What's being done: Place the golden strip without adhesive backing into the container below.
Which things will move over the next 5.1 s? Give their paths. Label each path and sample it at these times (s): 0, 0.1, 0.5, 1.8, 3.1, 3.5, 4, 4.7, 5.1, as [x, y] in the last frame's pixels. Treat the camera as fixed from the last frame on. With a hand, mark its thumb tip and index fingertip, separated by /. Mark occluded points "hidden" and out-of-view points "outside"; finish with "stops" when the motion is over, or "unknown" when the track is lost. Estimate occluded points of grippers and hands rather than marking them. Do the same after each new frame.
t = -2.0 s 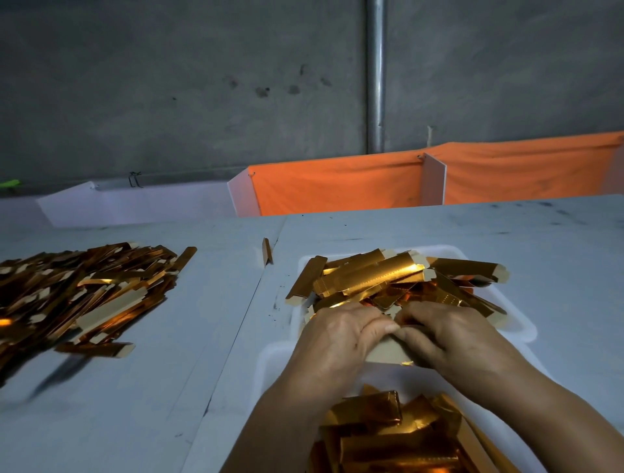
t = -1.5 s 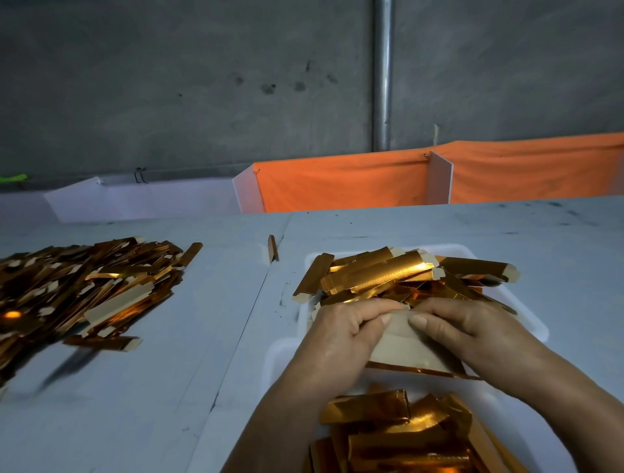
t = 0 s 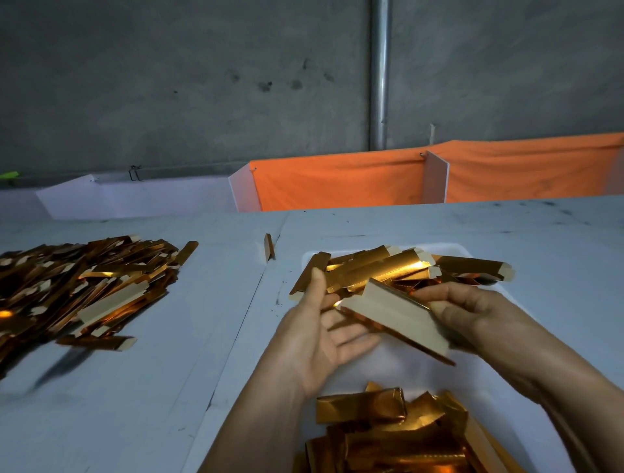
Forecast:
gold foil cardboard strip: [398, 320] [401, 311] [388, 327] [400, 333] [399, 314] [414, 320] [424, 331] [426, 348] [428, 353]
left hand: [336, 271]/[360, 292] [373, 289]/[387, 305] [381, 326]/[394, 314] [381, 322]/[390, 309] [400, 318]/[387, 266] [409, 313]/[399, 270] [410, 316]/[415, 279] [410, 329]/[428, 328] [420, 341]/[433, 343]
right hand: [431, 304]/[409, 300] [427, 298]/[407, 291] [395, 319]/[386, 316] [392, 321]/[398, 317] [398, 312]/[403, 246] [412, 296]/[414, 261] [430, 285]/[434, 287] [417, 295]/[422, 261] [423, 289]/[414, 264]

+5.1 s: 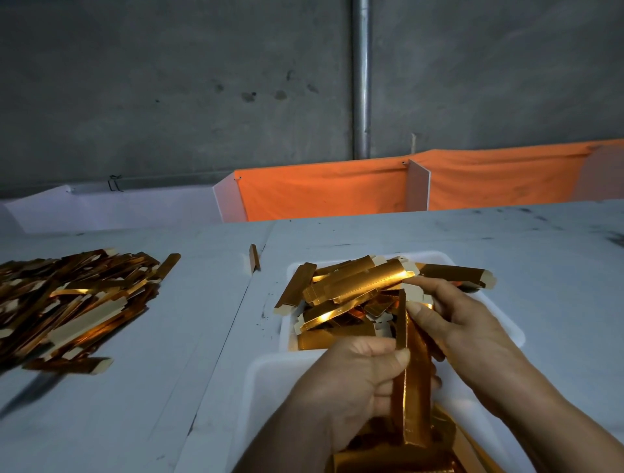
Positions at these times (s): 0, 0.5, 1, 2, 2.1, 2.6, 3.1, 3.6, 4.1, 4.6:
gold foil cardboard strip: [414, 366] [417, 363] [417, 368] [401, 335] [402, 331] [391, 323] [393, 323] [380, 327] [381, 334] [380, 340]
left hand: [407, 354]/[420, 355] [397, 337]/[431, 357] [404, 347]/[419, 354] [434, 358]/[394, 295] [421, 346]/[394, 278] [396, 331]/[383, 289] [404, 334]/[396, 285] [390, 342]/[394, 298] [393, 351]/[397, 308] [394, 358]/[398, 312]
right hand: [408, 300]/[399, 275] [408, 300]/[401, 277] [407, 301]/[400, 274] [424, 285]/[415, 293] [424, 286]/[415, 299] [418, 295]/[408, 291] [431, 291]/[410, 276] [416, 319]/[407, 306] [413, 327]/[401, 322] [409, 333]/[410, 326]

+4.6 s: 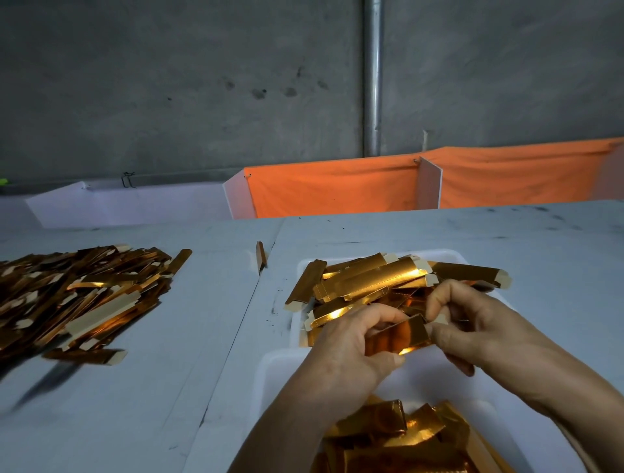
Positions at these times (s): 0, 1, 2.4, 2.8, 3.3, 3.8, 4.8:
gold foil cardboard strip: [392, 338] [397, 342] [402, 338] [407, 335] [420, 340] [387, 350] [388, 325]
left hand: [406, 356]/[410, 311] [409, 360]/[420, 320] [406, 353]/[417, 307] [415, 357]/[420, 310] [410, 341]/[447, 302] [396, 322]/[375, 290] [416, 336]/[416, 301]
right hand: [422, 332]/[424, 325] [421, 333]/[417, 327] [424, 321]/[413, 317] [429, 318]/[419, 319] [426, 327]/[399, 323] [377, 370]/[383, 337] [415, 316]/[405, 308]

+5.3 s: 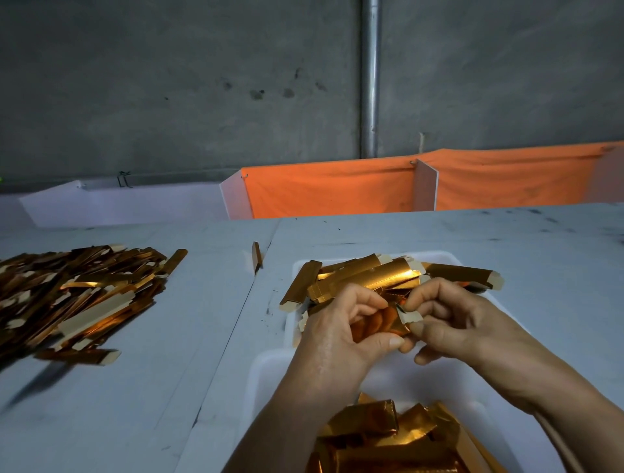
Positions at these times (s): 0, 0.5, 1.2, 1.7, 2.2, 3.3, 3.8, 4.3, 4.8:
gold foil cardboard strip: [378, 325] [386, 337] [385, 337] [387, 338] [389, 336] [396, 328] [400, 336] stops
left hand: [409, 335]/[390, 301] [410, 345]/[412, 312] [412, 348]/[409, 315] [407, 345]/[410, 321] [411, 343]/[420, 329] [413, 332]/[413, 320] [420, 344]/[414, 326] [413, 345]/[411, 332] [407, 338]/[411, 325]
right hand: [406, 328]/[399, 311] [404, 338]/[403, 330] [404, 332]/[402, 327] [402, 324]/[398, 320] [418, 328]/[407, 320] [416, 314]/[413, 318] [415, 334]/[404, 321] [411, 334]/[404, 323] [407, 329]/[404, 321]

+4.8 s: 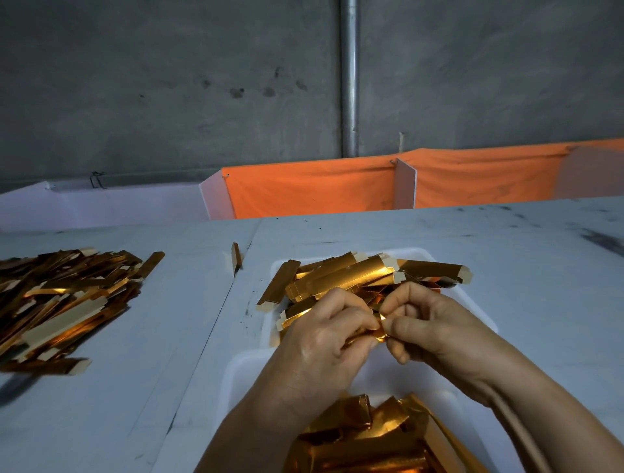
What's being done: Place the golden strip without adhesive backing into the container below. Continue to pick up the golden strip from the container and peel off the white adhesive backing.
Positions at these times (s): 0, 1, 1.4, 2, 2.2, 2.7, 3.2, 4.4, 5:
gold foil cardboard strip: [371, 332] [360, 454] stops
gold foil cardboard strip: hidden hidden [342, 330] [355, 322] [361, 313] [367, 303] [371, 317] [372, 333] [356, 352]
left hand: [377, 334]/[380, 320] [372, 327]/[362, 344] [332, 341]/[335, 319] [332, 323]/[334, 296] [334, 310]/[326, 271] [375, 318]/[359, 258] [375, 330]/[369, 275] [369, 337]/[374, 298] [358, 317]/[373, 356]
right hand: [378, 325]/[375, 317] [409, 288]/[400, 294] [367, 309]/[357, 287] [375, 310]/[371, 311] [394, 288]/[394, 278] [393, 287]/[391, 283] [390, 312]/[383, 303] [379, 328]/[373, 329] [395, 303]/[382, 312]

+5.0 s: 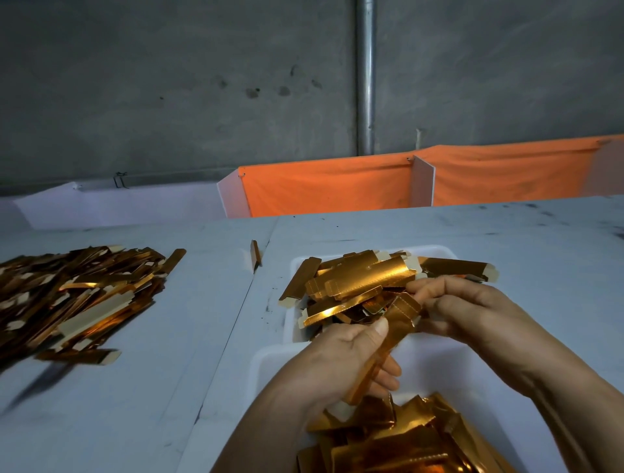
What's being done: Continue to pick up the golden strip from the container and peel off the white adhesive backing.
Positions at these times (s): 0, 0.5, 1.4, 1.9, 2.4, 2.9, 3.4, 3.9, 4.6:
gold foil cardboard strip: [382, 349] [381, 361] [388, 367] [389, 379] [392, 367] [396, 355] [397, 337] [398, 329] [402, 319]
left hand: [384, 314]/[399, 354] [383, 308]/[403, 371] [404, 342]/[418, 363] [414, 354]/[420, 372] [402, 372]/[416, 360] [407, 350]/[417, 342] [403, 366]/[403, 327] [406, 352]/[405, 312] [419, 338]/[407, 283]
right hand: [422, 300]/[410, 309] [405, 331]/[384, 341] [401, 355]/[388, 364] [401, 380]/[387, 382] [405, 343]/[388, 371] [428, 324]/[384, 352] [438, 340]/[430, 323] [429, 317]/[409, 311] [433, 306]/[425, 300]

